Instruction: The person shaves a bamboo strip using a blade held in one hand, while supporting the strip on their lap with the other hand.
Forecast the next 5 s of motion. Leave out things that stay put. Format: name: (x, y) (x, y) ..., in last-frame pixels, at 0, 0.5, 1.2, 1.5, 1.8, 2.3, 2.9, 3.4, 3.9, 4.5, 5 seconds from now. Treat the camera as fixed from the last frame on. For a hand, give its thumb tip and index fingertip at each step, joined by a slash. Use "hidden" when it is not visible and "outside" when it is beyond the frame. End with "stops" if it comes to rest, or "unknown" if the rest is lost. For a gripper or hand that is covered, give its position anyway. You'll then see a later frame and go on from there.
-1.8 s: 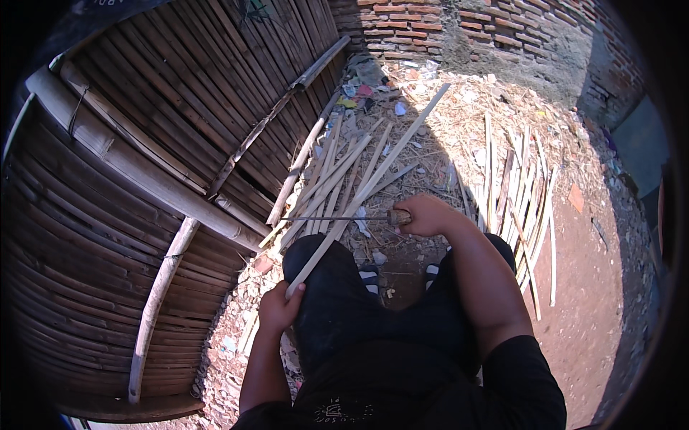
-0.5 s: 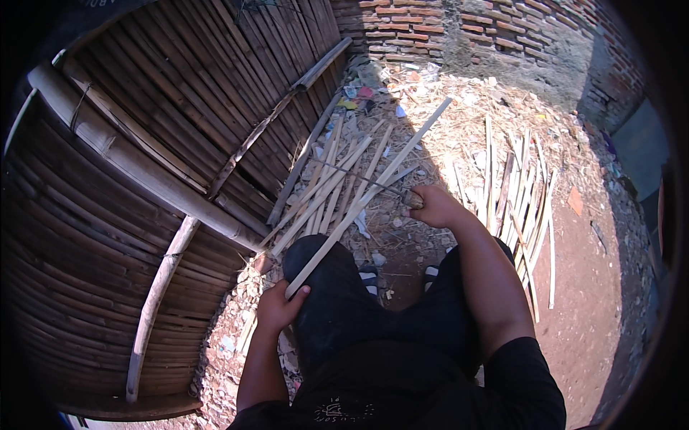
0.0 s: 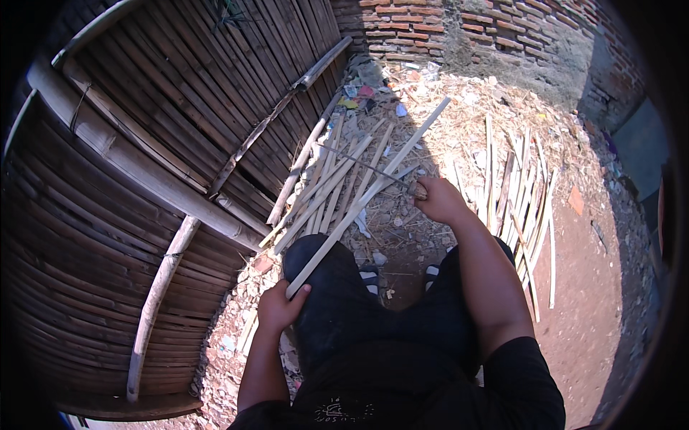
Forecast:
machete with wooden handle: (371, 169) (337, 235) (334, 234) (379, 155) (330, 224) (358, 170) (395, 152) (361, 180) (354, 192) (359, 168) (358, 156)
long pale bamboo strip: (369, 193) (369, 190) (368, 190) (370, 187) (365, 180) (363, 208) (356, 209) (356, 216) (355, 217) (362, 179) (357, 174)
left hand: (309, 287)/(290, 296) (308, 288)/(290, 297) (308, 288)/(289, 296) (306, 291)/(290, 297) (300, 296)/(286, 302) (279, 322)/(274, 334) (291, 330)/(286, 336) (287, 333)/(287, 336) (292, 336)/(288, 338) (296, 290)/(288, 305) (306, 282)/(293, 295)
right hand: (412, 204)/(417, 188) (392, 241)/(389, 223) (393, 233)/(389, 221) (423, 193)/(425, 180) (398, 216)/(393, 202) (411, 198)/(414, 188) (416, 187)/(421, 175) (417, 205)/(415, 191) (412, 211)/(411, 199) (413, 201)/(411, 188) (409, 196)/(407, 185)

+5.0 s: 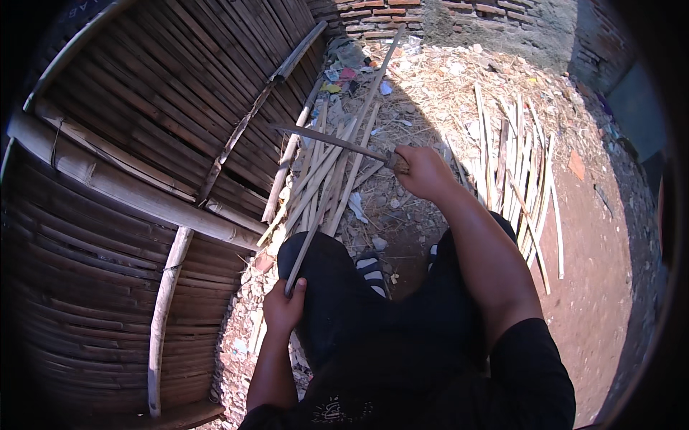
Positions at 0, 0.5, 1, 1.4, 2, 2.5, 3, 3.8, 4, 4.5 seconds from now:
machete with wooden handle: (339, 143) (340, 150) (329, 159) (314, 233) (307, 248) (311, 230) (323, 189) (306, 246) (318, 195) (323, 199)
long pale bamboo strip: (342, 161) (343, 163) (341, 159) (363, 173) (342, 161) (348, 166) (351, 167) (348, 165) (344, 169) (350, 171)
left hand: (304, 279)/(293, 294) (312, 294)/(295, 306) (313, 294)/(294, 306) (314, 304)/(293, 307) (313, 294)/(295, 306) (317, 293)/(299, 305) (314, 292)/(297, 305) (308, 309)/(291, 318) (311, 315)/(291, 321) (315, 315)/(294, 320)
right hand: (399, 179)/(395, 167) (398, 179)/(398, 167) (395, 184)/(391, 171) (381, 211)/(375, 201) (376, 222)/(367, 213) (381, 219)/(373, 208) (390, 202)/(385, 187) (375, 218)/(367, 209) (388, 200)/(381, 188) (388, 200)/(384, 188)

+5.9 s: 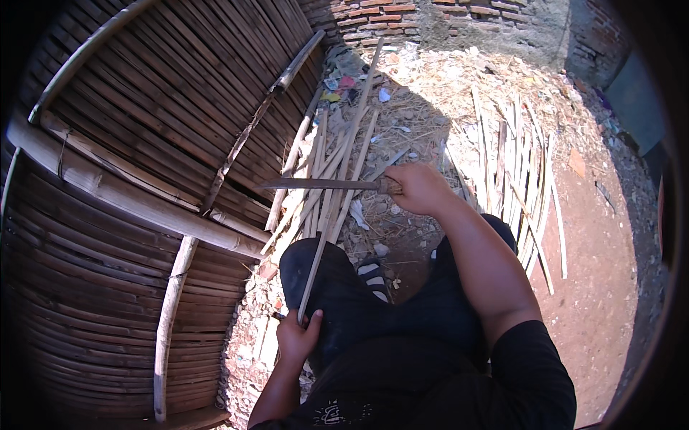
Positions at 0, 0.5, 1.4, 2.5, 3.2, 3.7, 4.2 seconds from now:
machete with wooden handle: (332, 184) (312, 264) (318, 221) (328, 191) (342, 157) (332, 177) (311, 260)
right hand: (396, 198)/(390, 183) (374, 237)/(366, 225) (382, 215)/(377, 203) (388, 203)/(385, 190) (395, 188)/(397, 175) (391, 195)/(389, 183) (370, 233)/(367, 224)

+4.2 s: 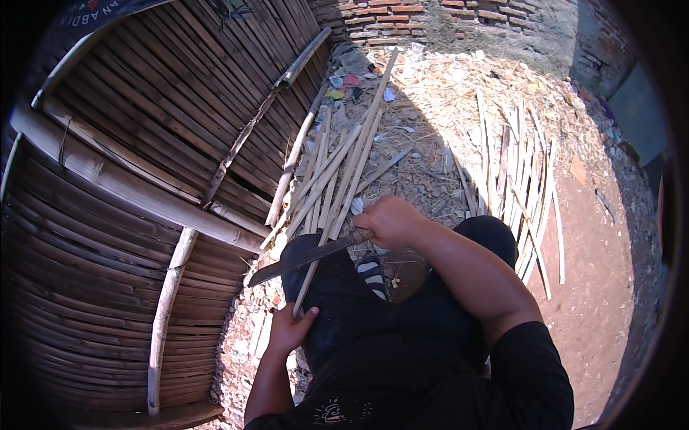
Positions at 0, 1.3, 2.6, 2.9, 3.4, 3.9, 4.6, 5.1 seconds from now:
machete with wooden handle: (311, 256) (357, 141) (313, 243) (362, 131) (311, 262) (330, 188) (352, 146) (323, 206)
right hand: (371, 231)/(369, 222) (398, 179)/(402, 169) (375, 223)/(371, 213) (404, 174)/(410, 166) (375, 236)/(370, 224) (387, 203)/(388, 190) (398, 183)/(402, 172) (387, 207)/(386, 196)

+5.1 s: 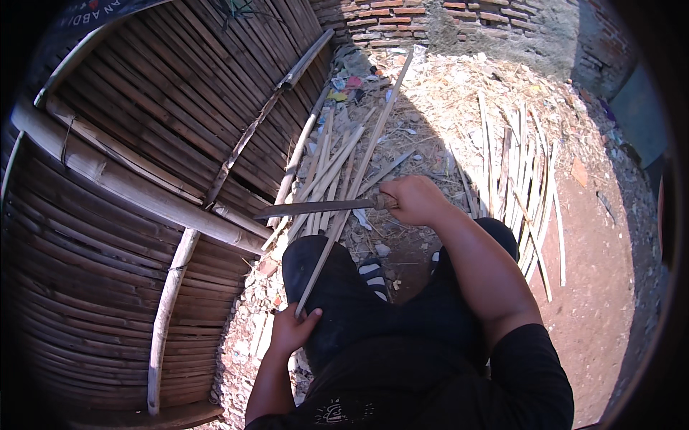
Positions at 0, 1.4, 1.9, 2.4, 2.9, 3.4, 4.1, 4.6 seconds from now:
machete with wooden handle: (326, 206) (313, 249) (360, 135) (323, 211) (316, 226) (328, 203) (324, 214) (347, 165)
long pale bamboo strip: (356, 181) (355, 181) (361, 180) (364, 187) (343, 175) (350, 158) (354, 162) (360, 169)
left hand: (320, 312)/(302, 322) (319, 312)/(302, 321) (322, 314)/(302, 321) (324, 332)/(300, 326) (329, 328)/(308, 325) (336, 305)/(315, 301) (346, 301)/(323, 300) (349, 302)/(326, 299)
right hand: (390, 208)/(389, 197) (374, 232)/(373, 221) (404, 176)/(413, 166) (391, 207)/(386, 194) (383, 219)/(378, 207) (394, 209)/(389, 195) (388, 217)/(385, 206) (394, 196)/(398, 184)

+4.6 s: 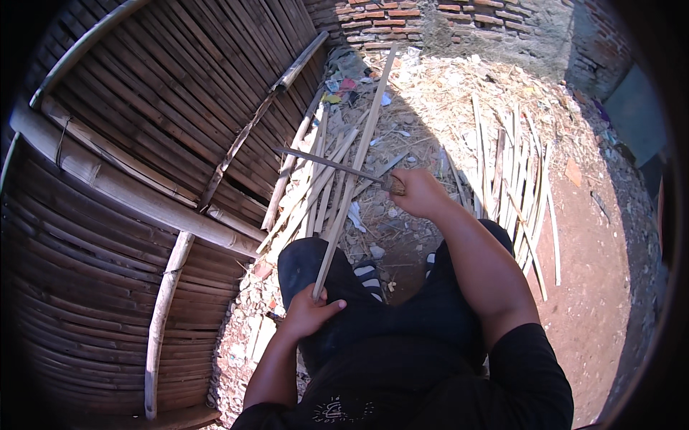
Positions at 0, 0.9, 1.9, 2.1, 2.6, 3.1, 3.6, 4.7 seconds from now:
machete with wooden handle: (341, 168) (312, 224) (315, 221) (346, 150) (323, 196) (313, 231) (353, 143) (313, 243)
right hand: (389, 198)/(392, 187) (376, 219)/(372, 207) (381, 214)/(377, 202) (398, 185)/(402, 174) (388, 199)/(388, 190) (378, 217)/(375, 206) (404, 181)/(406, 170) (376, 227)/(374, 216)

